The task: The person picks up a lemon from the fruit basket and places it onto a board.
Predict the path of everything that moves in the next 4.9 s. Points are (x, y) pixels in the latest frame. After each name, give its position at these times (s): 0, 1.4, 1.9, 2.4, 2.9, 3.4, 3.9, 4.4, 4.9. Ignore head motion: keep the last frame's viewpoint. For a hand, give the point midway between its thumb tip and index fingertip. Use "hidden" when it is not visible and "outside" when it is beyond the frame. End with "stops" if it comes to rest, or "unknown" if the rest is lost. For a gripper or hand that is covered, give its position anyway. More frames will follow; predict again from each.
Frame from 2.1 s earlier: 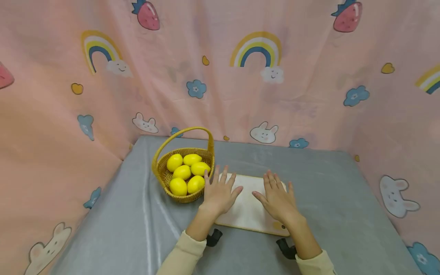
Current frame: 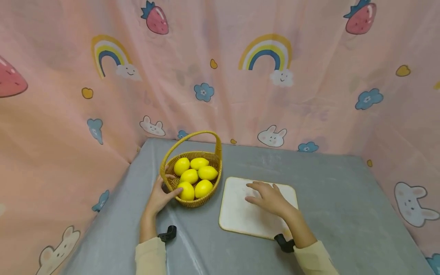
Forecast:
yellow lemon: (186, 192) (184, 192) (185, 194) (185, 188) (198, 179) (213, 176) (227, 174) (257, 178) (267, 182)
right hand: (252, 189) (189, 192) (190, 192) (190, 188) (203, 178) (217, 174) (231, 172) (261, 177) (270, 180)

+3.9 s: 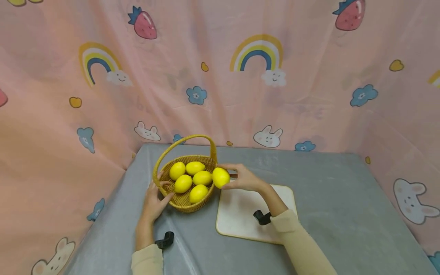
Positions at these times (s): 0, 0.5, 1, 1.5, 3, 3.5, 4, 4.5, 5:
yellow lemon: (221, 177) (252, 181) (262, 184) (276, 191) (285, 194) (281, 191) (275, 187) stops
right hand: (225, 175) (256, 179) (266, 182) (280, 188) (287, 193) (286, 191) (284, 189) (284, 187) (271, 175)

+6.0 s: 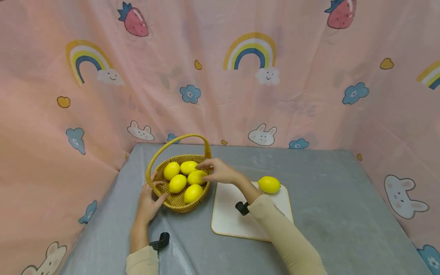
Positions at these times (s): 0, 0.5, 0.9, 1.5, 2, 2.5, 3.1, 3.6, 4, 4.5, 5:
yellow lemon: (197, 178) (194, 177) (193, 180) (191, 183) (190, 174) (204, 165) (227, 172) (236, 182) stops
right hand: (205, 173) (195, 175) (198, 181) (195, 185) (192, 174) (207, 163) (230, 170) (239, 179) stops

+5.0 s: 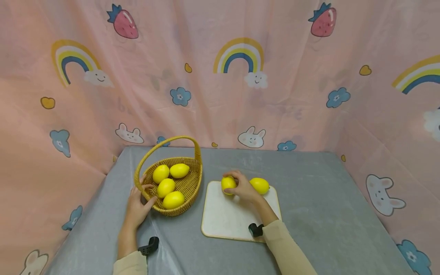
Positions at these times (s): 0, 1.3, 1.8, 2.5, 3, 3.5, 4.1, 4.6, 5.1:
yellow lemon: (173, 200) (173, 200) (173, 200) (172, 200) (168, 201) (172, 199) (179, 194) (180, 183) (202, 176)
right hand: (230, 182) (215, 171) (187, 186) (178, 194) (171, 199) (178, 201) (184, 195) (182, 182) (206, 174)

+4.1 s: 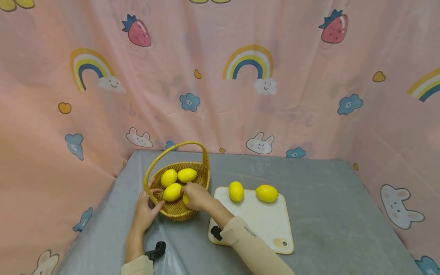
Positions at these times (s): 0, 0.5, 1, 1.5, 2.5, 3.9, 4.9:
yellow lemon: (186, 199) (188, 188) (210, 181) (231, 184) (271, 209) (275, 215) (273, 216)
right hand: (191, 199) (190, 187) (214, 179) (235, 182) (274, 207) (276, 214) (278, 202)

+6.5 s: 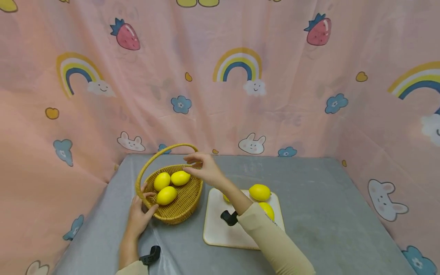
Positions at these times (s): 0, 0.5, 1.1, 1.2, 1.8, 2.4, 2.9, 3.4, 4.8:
yellow lemon: (166, 196) (166, 196) (164, 197) (164, 198) (167, 208) (169, 202) (181, 190) (208, 186) (244, 213)
right hand: (191, 164) (175, 179) (170, 187) (169, 189) (169, 206) (170, 200) (183, 186) (210, 181) (244, 213)

